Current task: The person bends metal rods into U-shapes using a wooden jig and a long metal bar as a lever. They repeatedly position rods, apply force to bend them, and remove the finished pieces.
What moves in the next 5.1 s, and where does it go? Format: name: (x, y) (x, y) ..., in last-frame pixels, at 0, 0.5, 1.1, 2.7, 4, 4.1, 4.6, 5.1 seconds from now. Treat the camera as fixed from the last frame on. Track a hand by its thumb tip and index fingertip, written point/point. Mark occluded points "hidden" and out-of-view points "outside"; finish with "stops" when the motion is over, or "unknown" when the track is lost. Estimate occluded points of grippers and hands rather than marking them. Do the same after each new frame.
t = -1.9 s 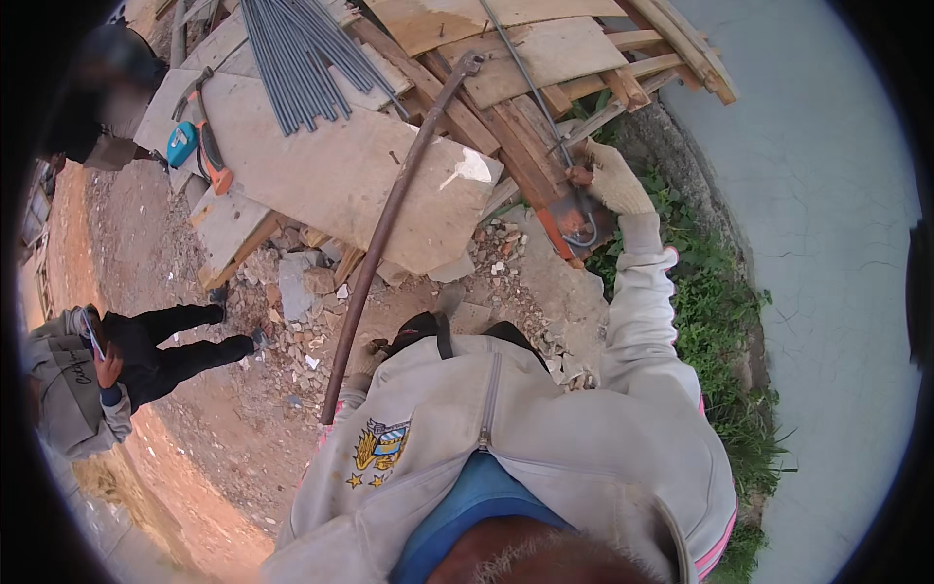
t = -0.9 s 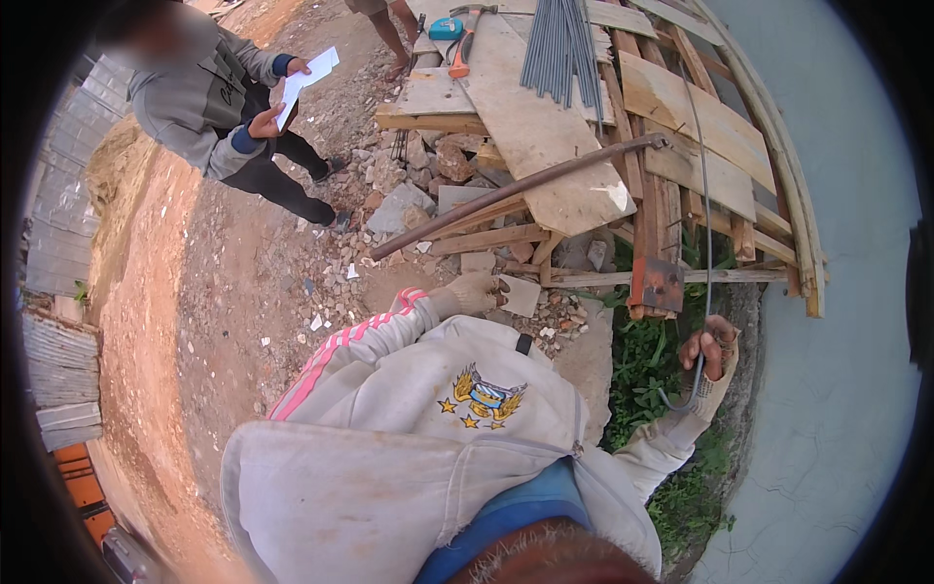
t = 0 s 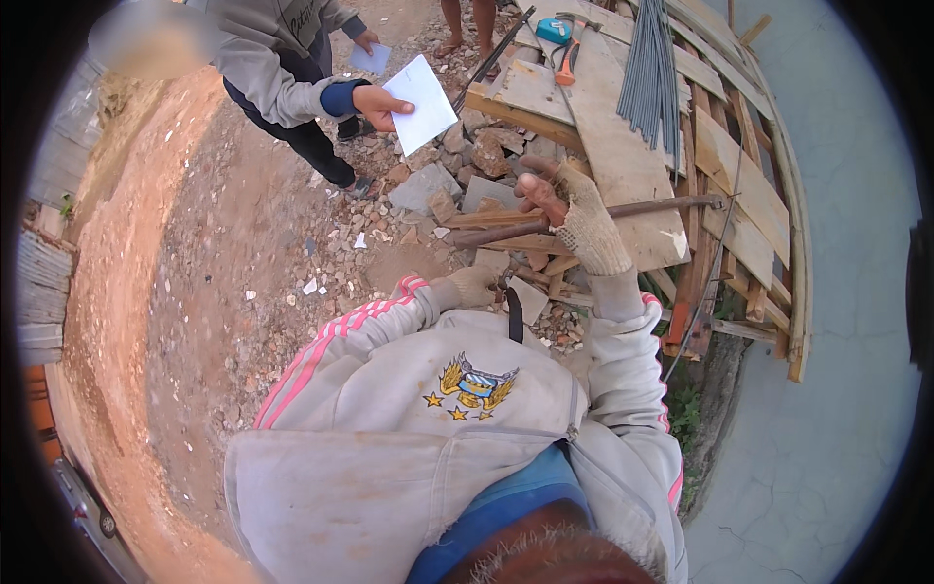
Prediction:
white envelope: (419, 104) (425, 126) (583, 276) (553, 503) hidden hidden hidden hidden
left hand: (499, 300)/(500, 289) (463, 283)/(465, 275) (505, 262)/(514, 278) (551, 474)/(567, 481) (520, 372)/(520, 365) (504, 355)/(504, 345) (494, 427)/(498, 436) (527, 432)/(521, 428)
right hand: (524, 176)/(524, 166) (447, 143)/(455, 139) (581, 311)/(588, 298) (529, 488)/(526, 480) (482, 460)/(491, 453) (482, 459)/(492, 449) (466, 465)/(466, 460) (485, 471)/(483, 467)

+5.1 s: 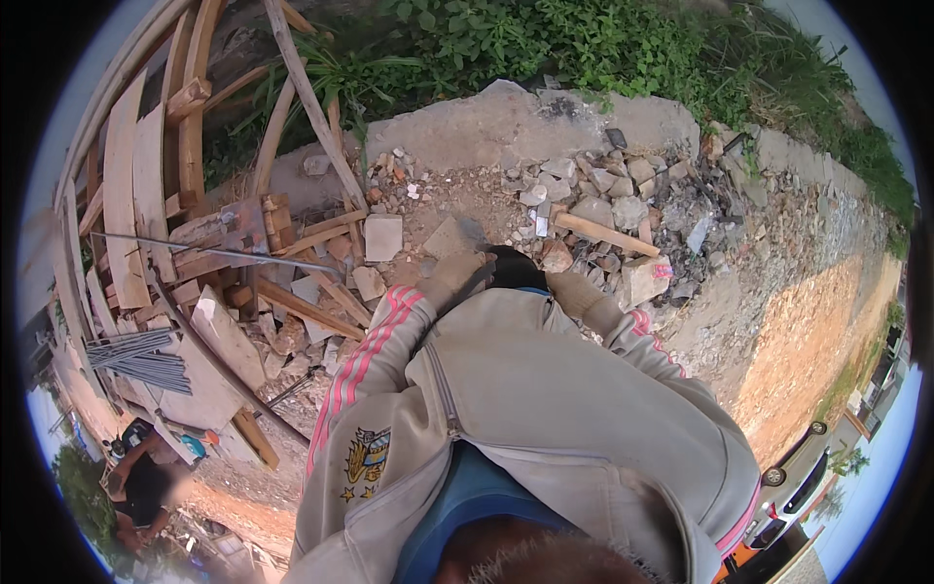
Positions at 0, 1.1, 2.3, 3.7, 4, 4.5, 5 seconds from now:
thin steel rod with hooked end: (212, 250) (212, 250) (181, 264) (256, 166) (245, 203) (236, 205) (232, 204)
long rusty metal lever bar: (216, 362) (216, 362) (216, 362) (201, 358) (229, 351) (216, 375) (189, 282)
left hand: (488, 268)/(488, 267) (221, 355)/(202, 342) (173, 216)/(184, 217) (205, 330)/(182, 331) (229, 348)/(220, 353) (213, 378)/(208, 377) (194, 284)/(186, 283)
right hand: (550, 291)/(548, 288) (505, 235)/(501, 227) (300, 294)/(312, 275) (435, 184)/(433, 172) (392, 204)/(394, 193) (365, 207)/(375, 201) (352, 208)/(362, 207)

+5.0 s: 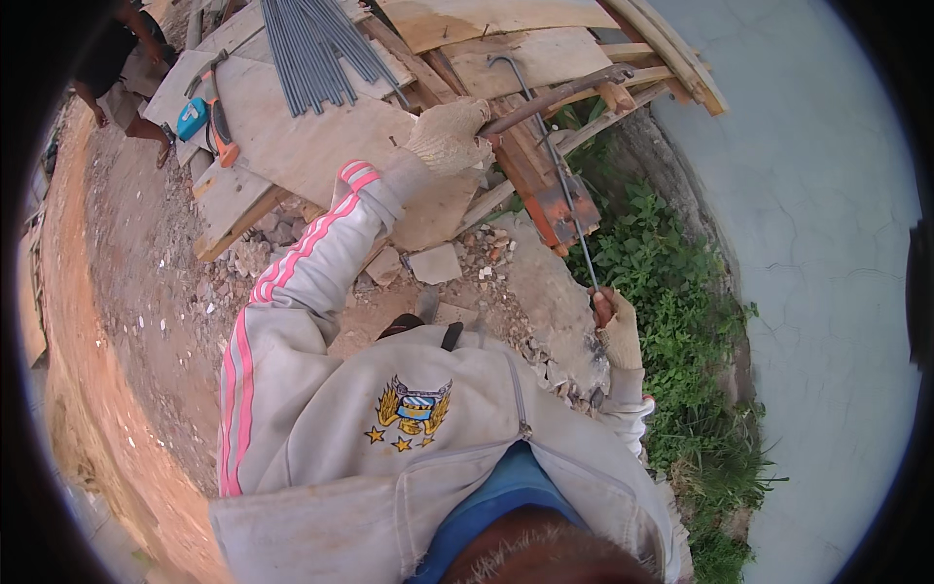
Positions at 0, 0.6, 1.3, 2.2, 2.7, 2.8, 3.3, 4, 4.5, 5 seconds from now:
thin steel rod with hooked end: (562, 175) (567, 191) (559, 169) (572, 221) (566, 191) (565, 189) stops
long rusty metal lever bar: (489, 131) (532, 103) (558, 120) (796, 180) (629, 317) (624, 324) (623, 338) (618, 349) stops
left hand: (493, 140)/(480, 123) (538, 110)/(537, 89) (536, 96)/(536, 83) (533, 85)/(535, 73) (533, 85)/(536, 72) (534, 86)/(535, 73) (542, 113)/(534, 91) (540, 124)/(514, 79) (544, 130)/(517, 84) (550, 133)/(520, 80)
right hand: (598, 294)/(589, 295) (599, 275)/(595, 277) (591, 93)/(589, 100) unknown

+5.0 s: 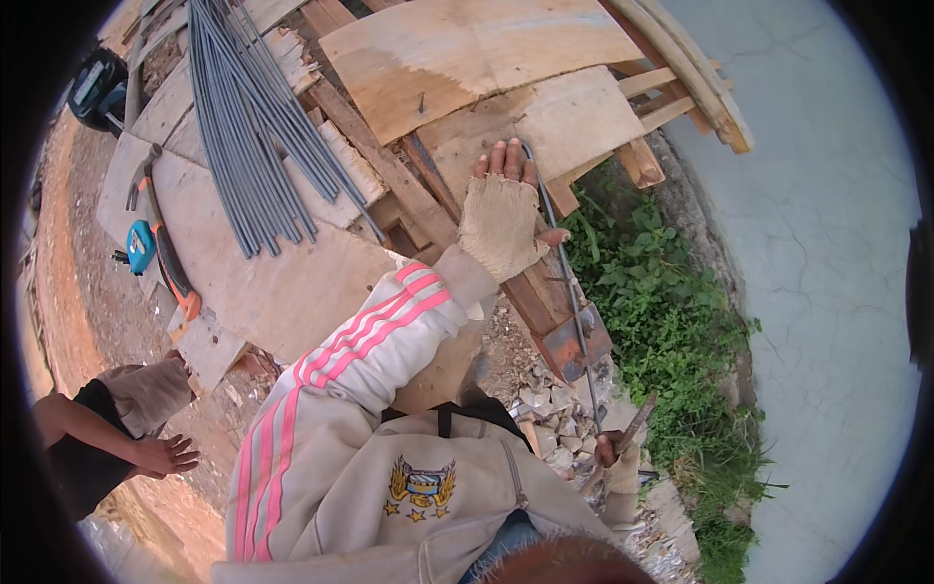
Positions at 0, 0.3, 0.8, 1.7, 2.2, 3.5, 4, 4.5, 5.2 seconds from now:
thin steel rod with hooked end: (575, 314) (579, 319) (577, 328) (573, 317) (567, 309) (573, 321) (583, 344) (570, 337) (578, 358)
long rusty metal lever bar: (620, 445) (619, 436) (675, 441) (673, 375) (668, 366) (638, 375) (645, 400) (636, 421) (608, 435)
left hand: (562, 236)/(525, 159) (559, 228)/(522, 142) (560, 229)/(524, 135) (556, 226)/(519, 134) (543, 217)/(506, 129) (562, 225)/(523, 142) (569, 241)/(539, 149) (555, 227)/(532, 167) (563, 265)/(532, 195)
right hand: (600, 437)/(600, 441) (601, 428)/(603, 429) (663, 443)/(670, 438) (668, 383)/(683, 379) (666, 376)/(684, 372) (671, 473)/(673, 478) (652, 507)/(658, 498) (632, 519)/(646, 509) (570, 542)/(581, 536)

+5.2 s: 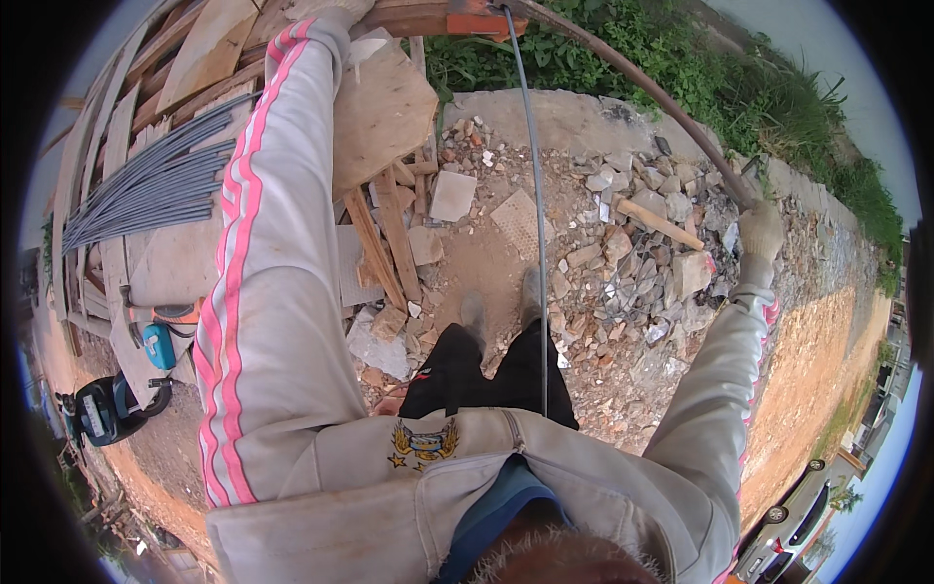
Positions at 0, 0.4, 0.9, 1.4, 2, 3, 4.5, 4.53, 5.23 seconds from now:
long rusty metal lever bar: (654, 91) (672, 114) (654, 108) (655, 107) (661, 109) (668, 114) (648, 154) stops
left hand: outside outside outside outside (339, 7)/outside (326, 1)/outside unknown
right hand: (752, 211)/(754, 199) (749, 233)/(754, 230) (739, 254)/(744, 250) (741, 259)/(747, 251) (751, 238)/(755, 228) (749, 271)/(756, 266) (691, 302)/(699, 299) (691, 303)/(699, 301) (690, 318)/(700, 317)

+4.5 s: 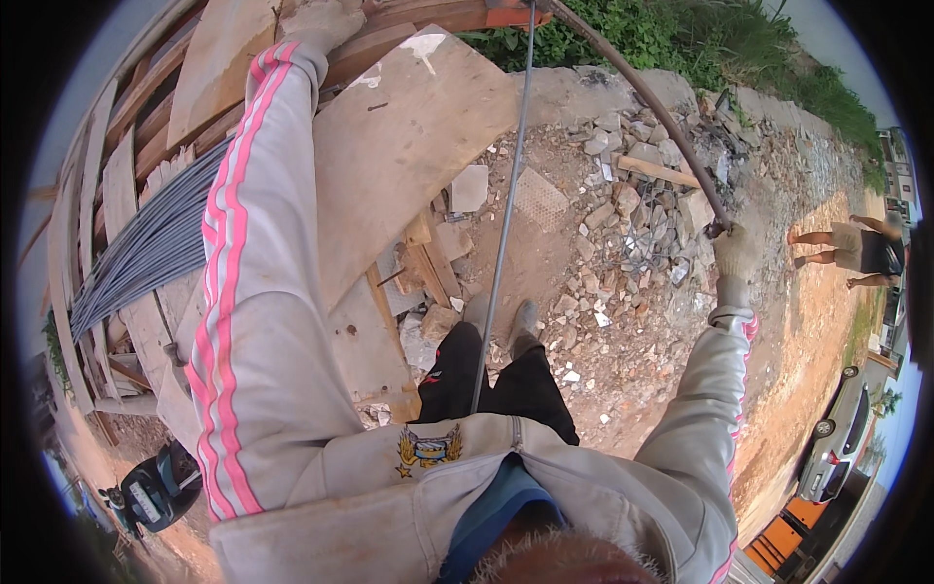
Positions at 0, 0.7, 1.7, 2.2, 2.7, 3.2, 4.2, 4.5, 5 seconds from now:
thin steel rod with hooked end: (533, 15) (534, 10) (541, 3) outside outside outside outside outside outside
long rusty metal lever bar: (657, 108) (662, 111) (573, 158) (597, 135) (622, 69) (644, 37) (620, 7) (627, 7) (615, 2)
left hand: (364, 8)/outside (369, 1)/outside outside outside outside (444, 127)/(435, 123) (475, 155)/(461, 154) (450, 159)/(436, 167) (477, 154)/(465, 161)
right hand: (725, 226)/(730, 224) (730, 237)/(736, 236) (545, 171)/(541, 181) (575, 137)/(572, 140) (607, 75)/(609, 66) (632, 47)/(639, 57) (615, 22)/(628, 31) (622, 22)/(635, 32) (612, 14)/(620, 24)

